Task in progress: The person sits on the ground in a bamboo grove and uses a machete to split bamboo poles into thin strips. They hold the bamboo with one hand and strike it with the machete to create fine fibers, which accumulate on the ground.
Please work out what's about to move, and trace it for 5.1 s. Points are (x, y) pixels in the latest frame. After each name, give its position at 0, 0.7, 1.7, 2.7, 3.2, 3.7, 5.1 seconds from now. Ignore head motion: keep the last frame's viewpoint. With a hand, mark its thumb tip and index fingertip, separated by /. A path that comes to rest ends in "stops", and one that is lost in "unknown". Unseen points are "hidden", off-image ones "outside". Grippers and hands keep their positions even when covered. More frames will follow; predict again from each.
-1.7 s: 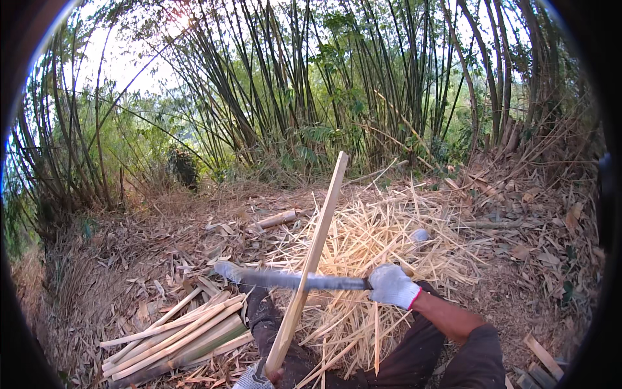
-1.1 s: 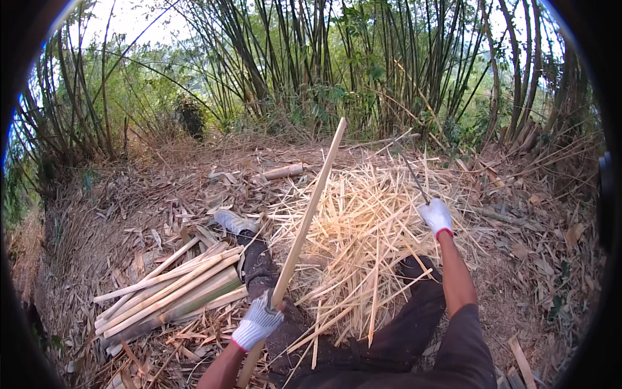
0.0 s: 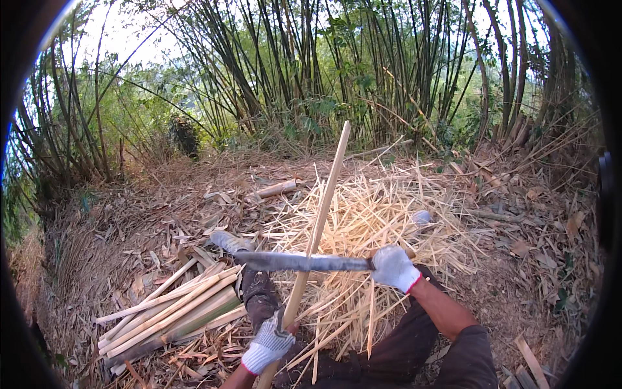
steel machete: (313, 263) (339, 208) (325, 237) (365, 175) (366, 190) (426, 183) (357, 203)
long flat bamboo slat: (308, 259) (310, 257) (312, 258) (314, 254) (323, 272) (302, 267) (323, 248)
left hand: (299, 323)/(287, 320) (271, 373)/(268, 356) (316, 305)/(309, 306) (279, 355)/(278, 348) (274, 371)/(268, 348) (285, 337)/(283, 338) (281, 360)/(281, 358)
right hand: (375, 265)/(378, 262) (391, 224)/(395, 221) (382, 264)/(386, 260) (403, 212)/(407, 211) (403, 220)/(409, 221) (435, 229)/(438, 229) (404, 231)/(408, 228)

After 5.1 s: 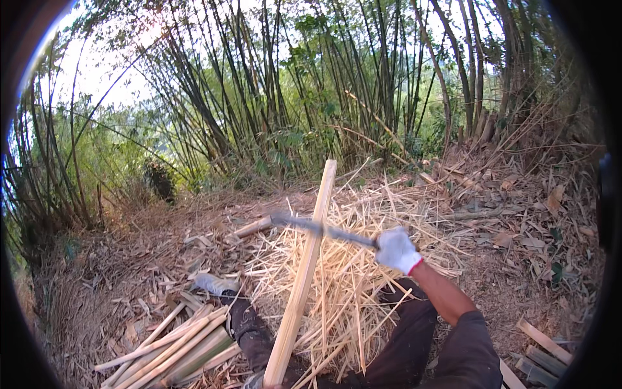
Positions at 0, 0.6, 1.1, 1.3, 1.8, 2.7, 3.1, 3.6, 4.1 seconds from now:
steel machete: (329, 231) (386, 167) (303, 298) (308, 282) (299, 308) (379, 169) (412, 181) (314, 253) (304, 292)
long flat bamboo slat: (302, 279) (306, 287) (290, 287) (298, 283) (287, 279) (322, 281) (306, 274) (306, 273) (301, 271)
left hand: (280, 388)/(280, 387) outside (277, 338)/(291, 340) (283, 340)/(297, 342) (277, 346)/(290, 345) (277, 380)/(282, 386) (284, 380)/(288, 379) (309, 326)/(305, 329) (301, 344)/(299, 345)
right hand: (379, 250)/(383, 246) (408, 206)/(413, 207) (370, 300)/(372, 295) (371, 292)/(375, 287) (366, 292)/(371, 287) (411, 207)/(415, 206) (417, 215)/(423, 217) (373, 273)/(375, 268) (372, 274)/(375, 269)

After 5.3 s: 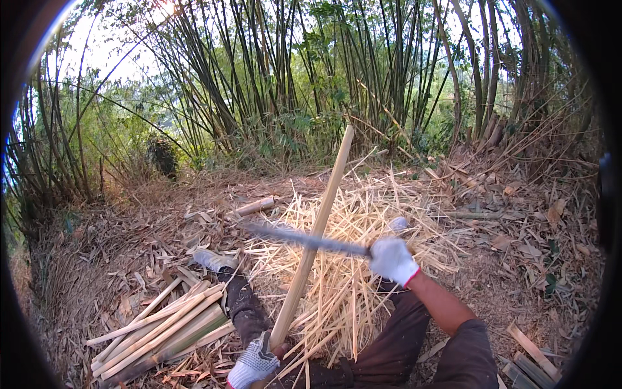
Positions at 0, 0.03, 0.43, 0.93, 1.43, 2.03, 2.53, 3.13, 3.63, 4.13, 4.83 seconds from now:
steel machete: (313, 241) (328, 221) (346, 198) (338, 212) (408, 212) (313, 254) (353, 195) (310, 260) (347, 183) (320, 253) (364, 171)
left hand: (283, 347)/(273, 343) (284, 347)/(273, 343) (286, 355)/(276, 353) (271, 376)/(263, 349) (282, 360)/(274, 345) (287, 343)/(276, 338) (288, 344)/(279, 329) (289, 339)/(283, 323) (285, 350)/(278, 331) (283, 344)/(281, 327) (289, 353)/(282, 336)
right hand: (374, 255)/(378, 253) (377, 248)/(381, 246) (385, 240)/(390, 238) (392, 231)/(396, 229) (406, 226)/(408, 226) (378, 252)/(383, 248) (393, 239)/(397, 238) (377, 264)/(381, 258) (391, 219)/(396, 218) (381, 263)/(386, 261) (396, 220)/(402, 219)

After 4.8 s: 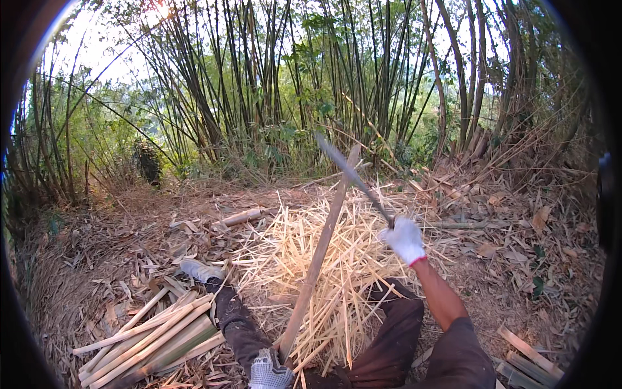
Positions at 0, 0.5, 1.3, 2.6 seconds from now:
steel machete: (359, 183) (328, 249) (313, 268) (284, 279)
long flat bamboo slat: (312, 274) (304, 261) (298, 263) (271, 257)
left hand: (287, 362)/(280, 346) (287, 357)/(274, 337) (281, 363)/(266, 341) (253, 326)/(275, 337)
right hand: (390, 231)/(395, 229) (385, 269)/(390, 265) (380, 264)/(383, 258) (352, 275)/(356, 268)

